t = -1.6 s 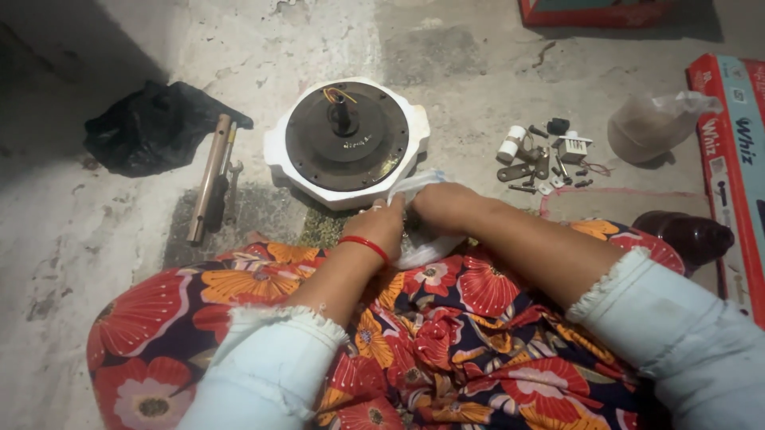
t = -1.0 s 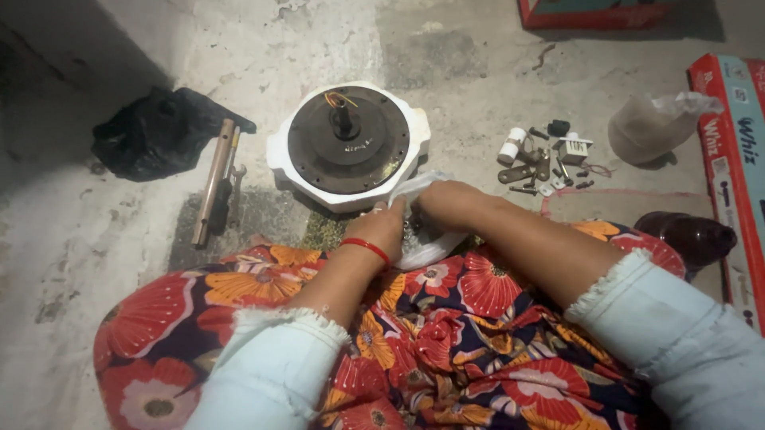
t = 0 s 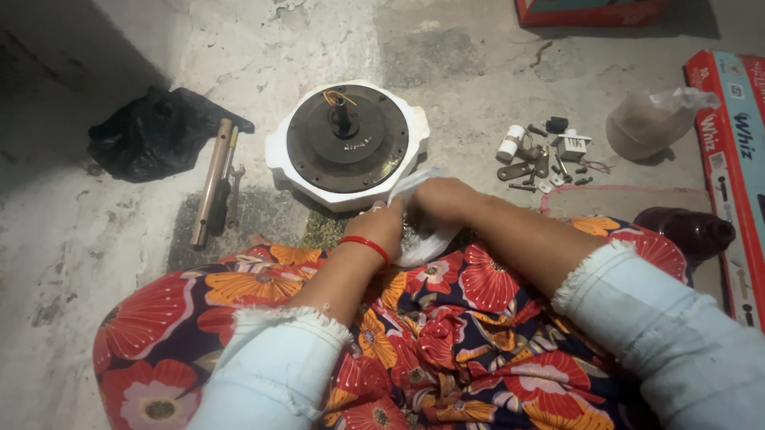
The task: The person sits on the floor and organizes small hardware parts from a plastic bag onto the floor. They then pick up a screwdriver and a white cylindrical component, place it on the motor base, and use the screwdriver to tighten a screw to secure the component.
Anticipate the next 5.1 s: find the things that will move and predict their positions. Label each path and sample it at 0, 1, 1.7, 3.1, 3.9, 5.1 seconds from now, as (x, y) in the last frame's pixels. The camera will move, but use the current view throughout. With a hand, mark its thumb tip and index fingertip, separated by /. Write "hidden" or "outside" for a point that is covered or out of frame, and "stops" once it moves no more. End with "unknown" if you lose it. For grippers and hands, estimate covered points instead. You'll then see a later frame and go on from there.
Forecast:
long metal bolt: (561, 165) (561, 165) (561, 165) (563, 163) (571, 131) (562, 163)
right hand: (428, 228)/(416, 222) (424, 239)/(415, 238) (435, 210)/(429, 210) (578, 161)/(582, 166) (594, 137)/(600, 140) (430, 205)/(434, 195)

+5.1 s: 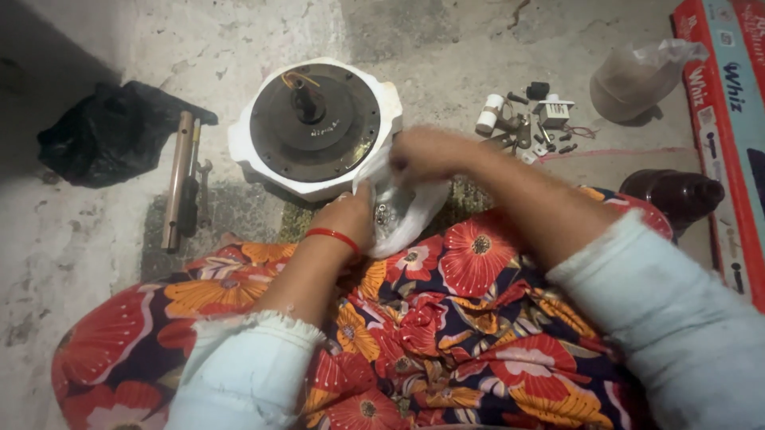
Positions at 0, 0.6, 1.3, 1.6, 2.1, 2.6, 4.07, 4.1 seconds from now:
small metal nut: hidden hidden hidden hidden (441, 133) hidden (463, 137) (463, 137)
left hand: (363, 221)/(364, 187) (365, 230)/(364, 189) (360, 225)/(364, 187) (361, 226)/(365, 191) (361, 227)/(363, 187) (364, 230)/(364, 194) (364, 237)/(365, 183) (364, 237)/(364, 185)
right hand: (409, 188)/(413, 177) (474, 137)/(473, 131) (394, 201)/(388, 198) (395, 210)/(391, 201) (443, 136)/(453, 135) (469, 127)/(469, 120) (381, 201)/(383, 200) (381, 201)/(383, 200)

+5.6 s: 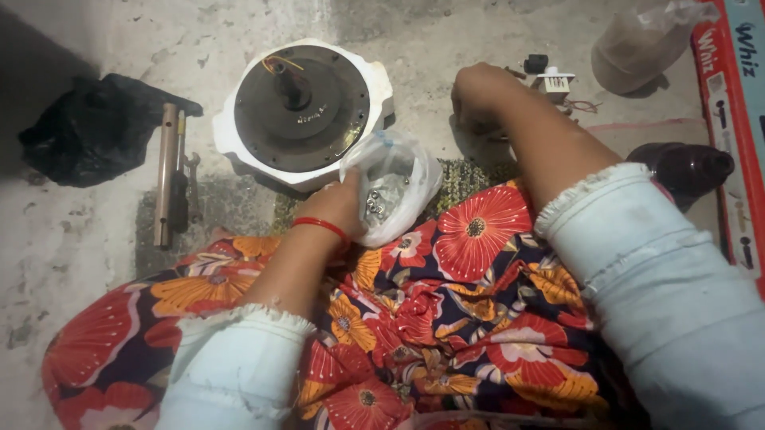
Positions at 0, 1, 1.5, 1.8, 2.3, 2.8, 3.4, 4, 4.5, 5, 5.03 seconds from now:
white translucent plastic bag of hardware: (392, 189) (391, 192) (391, 190) (382, 206) (384, 205) (382, 203) (389, 192) (390, 193) (390, 192) (383, 205) (383, 204)
small metal nut: hidden hidden hidden hidden hidden hidden (437, 104) hidden hidden (446, 125) (446, 125)
left hand: (361, 233)/(354, 177) (356, 230)/(352, 180) (350, 221)/(351, 181) (351, 222)/(351, 179) (351, 224)/(354, 174) (354, 228)/(350, 177) (355, 231)/(350, 181) (358, 233)/(351, 185) (354, 229)/(350, 184) stops
right hand: (463, 125)/(459, 113) (470, 117)/(468, 116) (441, 118)/(436, 110) (379, 213)/(379, 207) (378, 205)/(376, 199) (375, 206)/(372, 195) (445, 105)/(443, 103) (448, 115)/(449, 109) (449, 90)/(448, 79) (374, 206)/(371, 199) (374, 206)/(371, 199)

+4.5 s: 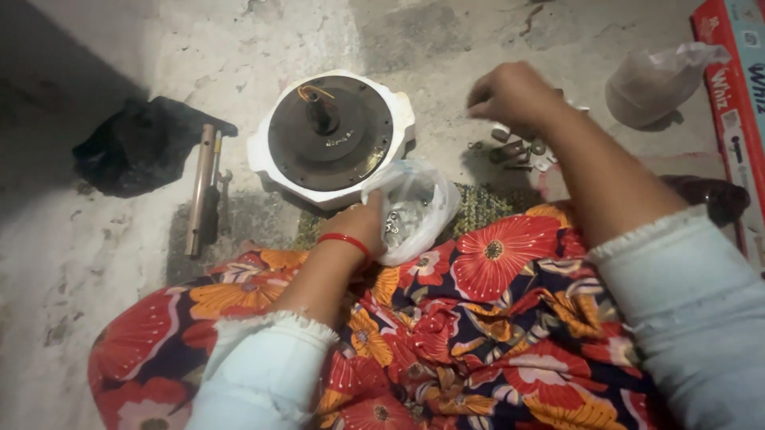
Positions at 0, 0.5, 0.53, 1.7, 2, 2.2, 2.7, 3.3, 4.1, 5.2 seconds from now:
right hand: (474, 116)/(473, 106) (396, 224)/(393, 217) (396, 224)/(393, 217) (465, 149)/(472, 142) (481, 148)/(481, 142) (482, 162)/(477, 161) (477, 149)/(479, 141) (383, 219)/(377, 213) (431, 154)/(431, 152) (432, 138)/(430, 130)

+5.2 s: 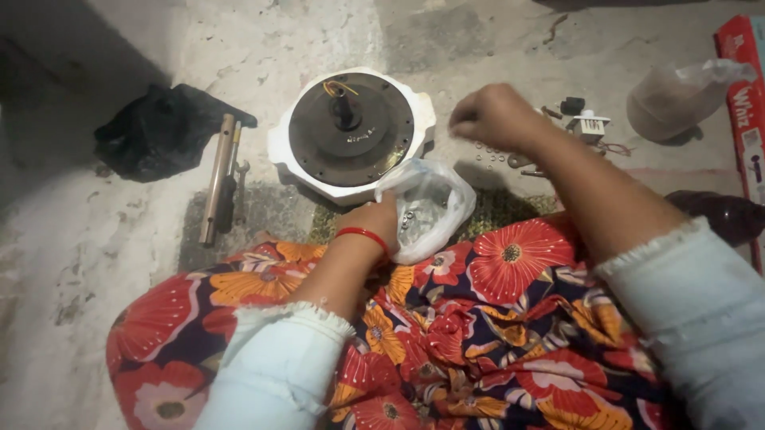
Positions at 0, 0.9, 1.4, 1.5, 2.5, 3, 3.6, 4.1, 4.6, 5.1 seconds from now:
small metal nut: hidden (466, 140) hidden hidden (491, 141) stops
left hand: (390, 242)/(385, 201) (387, 242)/(384, 200) (389, 241)/(387, 199) (390, 242)/(387, 198) (381, 216)/(381, 205) (380, 217)/(375, 207) (379, 214)/(373, 204) (381, 219)/(375, 203) (382, 214)/(376, 202) (379, 202)/(376, 192)
right hand: (455, 137)/(453, 129) (471, 144)/(464, 135) (495, 143)/(492, 131) (498, 140)/(490, 133) (415, 216)/(402, 210) (415, 224)/(408, 221) (508, 139)/(502, 130) (483, 148)/(478, 144) (458, 151)/(455, 143) (413, 234)/(399, 223)

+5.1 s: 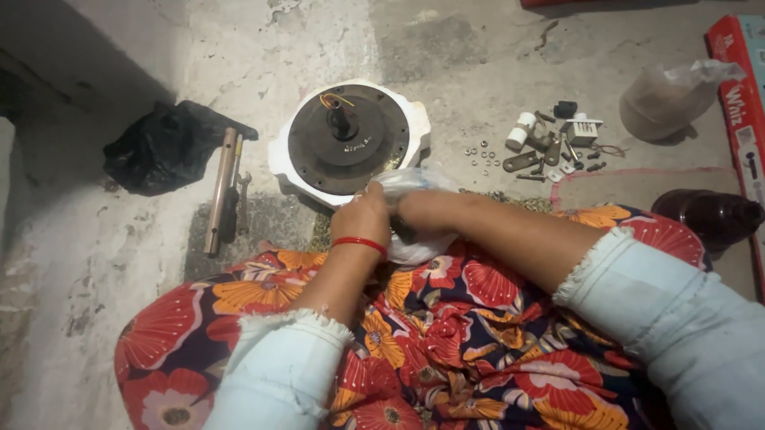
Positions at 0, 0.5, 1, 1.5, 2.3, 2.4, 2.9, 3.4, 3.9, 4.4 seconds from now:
white translucent plastic bag of hardware: (418, 222) (416, 217) (422, 212) (421, 211) (415, 220) (416, 217) (429, 211) (445, 211) (431, 190) (428, 185)
left hand: (376, 205)/(373, 196) (383, 224)/(372, 201) (386, 230)/(376, 199) (384, 228)/(375, 199) (382, 230)/(374, 200) (386, 233)/(376, 201) (388, 214)/(385, 202) (402, 211)/(407, 196) (387, 199)/(394, 177) (387, 207)/(386, 186)
right hand: (411, 237)/(397, 226) (401, 234)/(397, 226) (479, 139)/(475, 131) (477, 135)/(477, 132) (413, 229)/(411, 217) (405, 232)/(407, 225) (490, 137)/(487, 128) (485, 164)/(483, 151) (443, 125)/(442, 118) (399, 218)/(396, 212)

